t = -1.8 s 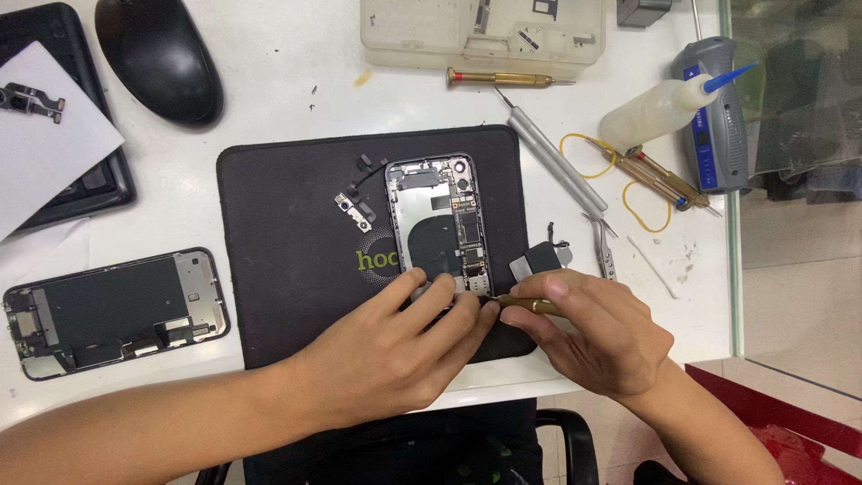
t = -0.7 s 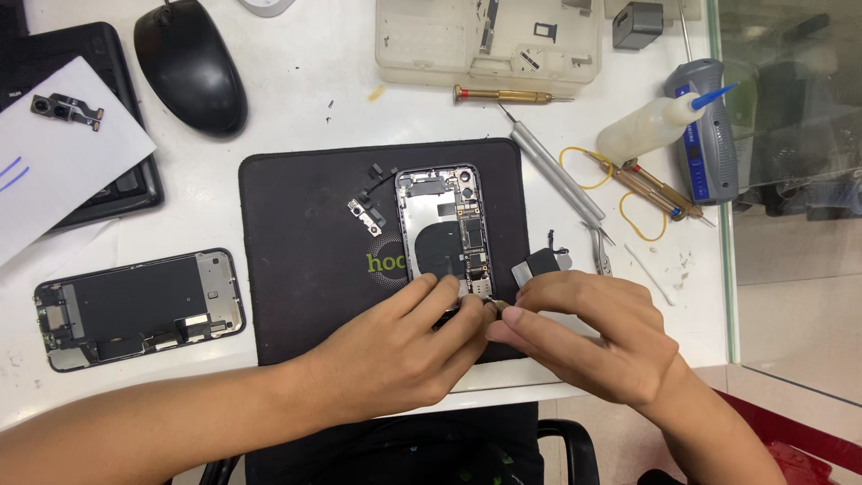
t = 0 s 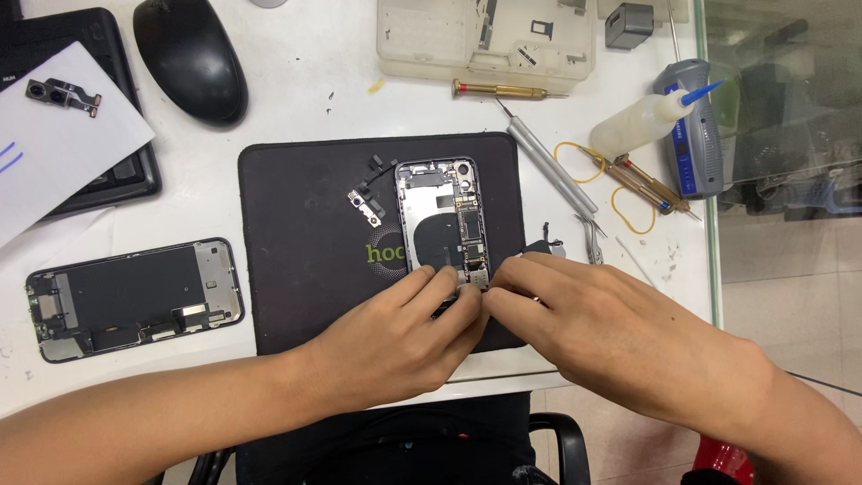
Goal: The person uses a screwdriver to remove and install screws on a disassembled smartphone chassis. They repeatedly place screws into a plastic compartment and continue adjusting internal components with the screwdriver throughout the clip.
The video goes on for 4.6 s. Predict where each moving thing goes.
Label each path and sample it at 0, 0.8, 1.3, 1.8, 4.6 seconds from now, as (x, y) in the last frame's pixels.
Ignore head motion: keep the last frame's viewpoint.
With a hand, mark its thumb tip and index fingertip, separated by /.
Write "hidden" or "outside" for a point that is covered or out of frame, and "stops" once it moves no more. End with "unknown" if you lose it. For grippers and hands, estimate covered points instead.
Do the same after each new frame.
gold precision screwdriver with black cap: hidden hidden hidden (537, 305) outside
left hand: (455, 336)/(472, 301) (457, 335)/(473, 306) (453, 331)/(471, 303) (453, 329)/(469, 304) outside
right hand: (549, 325)/(514, 310) (535, 320)/(514, 302) (538, 317)/(500, 289) (540, 315)/(478, 278) outside

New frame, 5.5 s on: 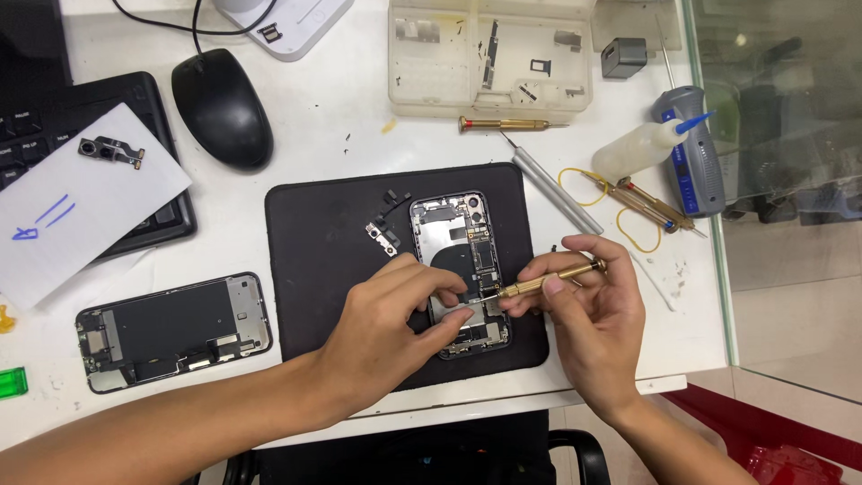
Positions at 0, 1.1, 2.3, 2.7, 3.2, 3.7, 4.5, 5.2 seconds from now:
gold precision screwdriver with black cap: (545, 280) (531, 276) (529, 277) (564, 285) (556, 289) (549, 289) (539, 293) (517, 285)
left hand: (467, 318)/(461, 287) (466, 310)/(457, 304) (465, 318)/(460, 300) (470, 343)/(484, 304) (465, 342)/(496, 295) (473, 345)/(492, 295) (468, 338)/(491, 293) (472, 341)/(485, 292)
right hand: (553, 281)/(563, 241) (536, 279)/(543, 239) (538, 280)/(549, 239) (562, 292)/(601, 252) (549, 300)/(577, 262) (544, 300)/(564, 263) (527, 317)/(518, 294) (514, 301)/(512, 280)

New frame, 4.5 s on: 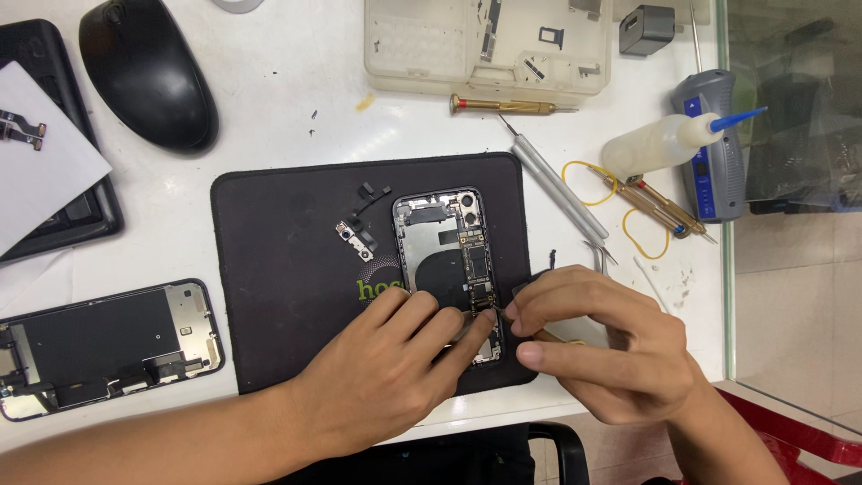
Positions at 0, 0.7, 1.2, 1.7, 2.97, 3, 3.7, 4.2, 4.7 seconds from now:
gold precision screwdriver with black cap: (544, 334) (518, 320) (520, 323) (521, 326) (573, 289) (575, 285) (572, 250) (581, 248) (583, 254)
left hand: (452, 362)/(483, 313) (456, 365)/(476, 312) (464, 367)/(473, 315) (460, 365)/(463, 322) (351, 301)/(348, 257) (330, 281)/(322, 234) outside (599, 67)/(603, 69) (604, 50)/(609, 46)
right hand: (525, 356)/(521, 340) (512, 334)/(514, 318) (516, 332)/(516, 315) (521, 335)/(527, 326) (556, 291)/(545, 255) (559, 288)/(549, 253) (552, 258)/(561, 227) (573, 253)/(578, 226) (577, 262)/(582, 238)

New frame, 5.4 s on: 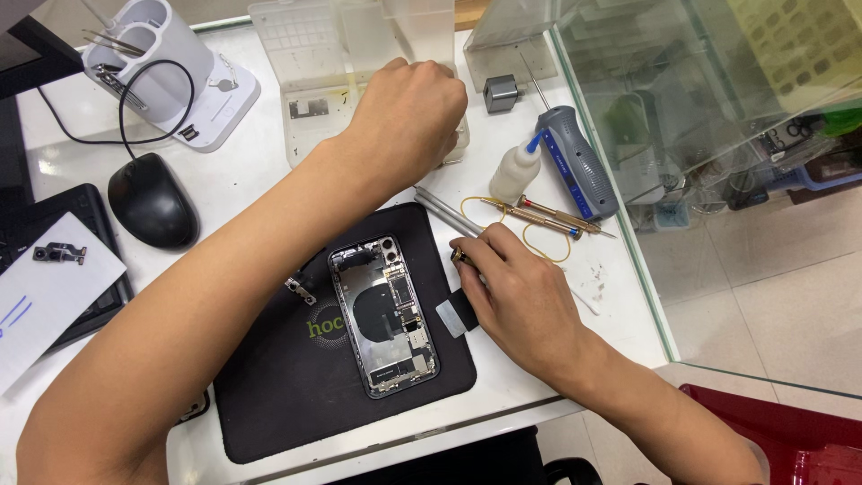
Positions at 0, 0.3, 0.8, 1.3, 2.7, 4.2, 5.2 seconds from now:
gold precision screwdriver with black cap: (463, 259) (462, 258) (463, 258) (463, 259) (439, 283) (426, 307) (423, 310)
left hand: (436, 129)/(431, 122) (431, 127)/(430, 121) (439, 122)/(443, 119) (442, 133)/(438, 126) (360, 351)/(354, 334) (365, 358)/(365, 326) (375, 341)/(366, 338)
right hand: (462, 269)/(458, 249) (461, 269)/(457, 248) (460, 268)/(456, 249) (460, 268)/(457, 249) (405, 306)/(403, 302) (399, 326)/(395, 322) (393, 326)/(389, 324)

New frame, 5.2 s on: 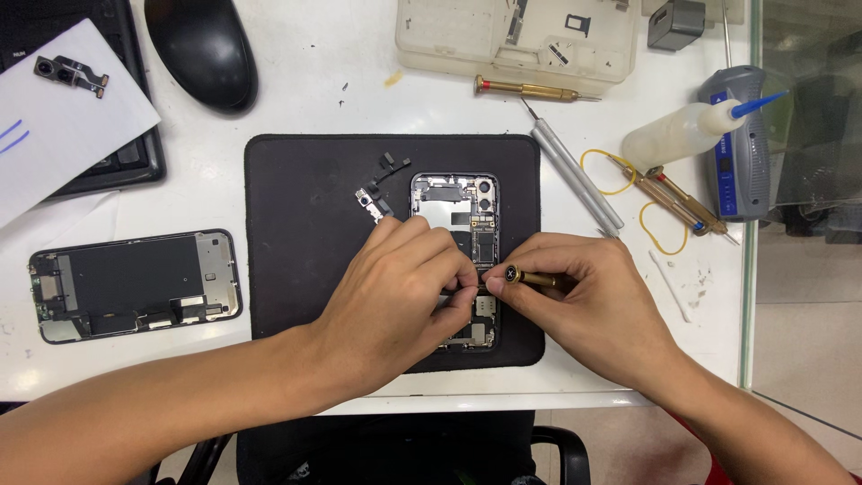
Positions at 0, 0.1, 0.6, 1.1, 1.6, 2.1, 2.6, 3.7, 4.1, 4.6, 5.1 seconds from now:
gold precision screwdriver with black cap: (537, 278) (537, 278) (532, 274) (531, 273) (532, 274) (539, 278) (526, 325) (514, 332) stops
left hand: (472, 296)/(467, 291) (470, 295)/(464, 291) (471, 293)/(464, 290) (467, 292)/(463, 290) (466, 302)/(471, 288) (451, 321)/(472, 290) (464, 330)/(472, 301) (466, 329)/(476, 303) (466, 336)/(474, 303) (471, 330)/(474, 301) (468, 327)/(473, 298)
right hand: (495, 284)/(487, 278) (497, 287)/(489, 279) (496, 284)/(497, 275) (494, 286)/(497, 283) (494, 288)/(497, 280) (502, 291)/(504, 280) (531, 319)/(517, 290) (521, 331)/(501, 295) stops

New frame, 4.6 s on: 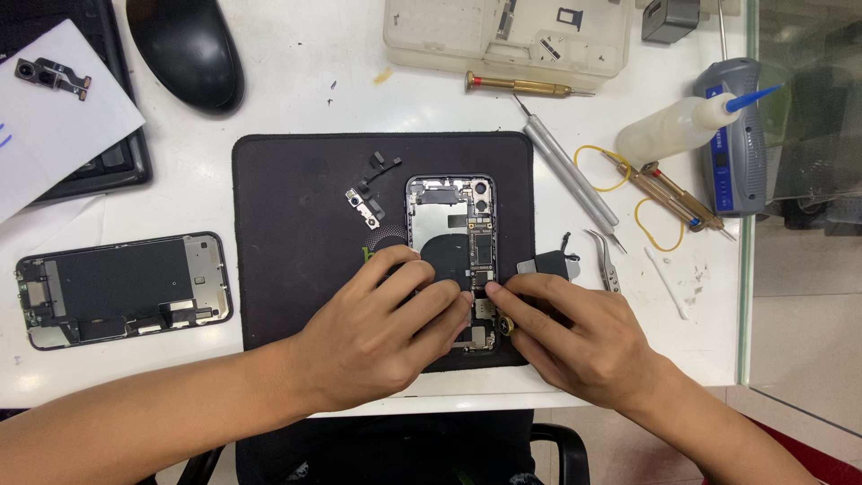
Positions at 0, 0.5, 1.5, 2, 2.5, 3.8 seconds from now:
gold precision screwdriver with black cap: (508, 325) (509, 329) (542, 324) (503, 322) (495, 329) (831, 310)
left hand: (464, 329)/(467, 300) (461, 327)/(466, 297) (460, 330)/(465, 303) (455, 330)/(460, 303) (457, 332)/(458, 304) (455, 342)/(461, 319)
right hand: (517, 325)/(495, 285) (515, 329)/(497, 292) (528, 326)/(509, 289) (507, 320)/(487, 284) (497, 323)/(485, 285) outside/(804, 211)

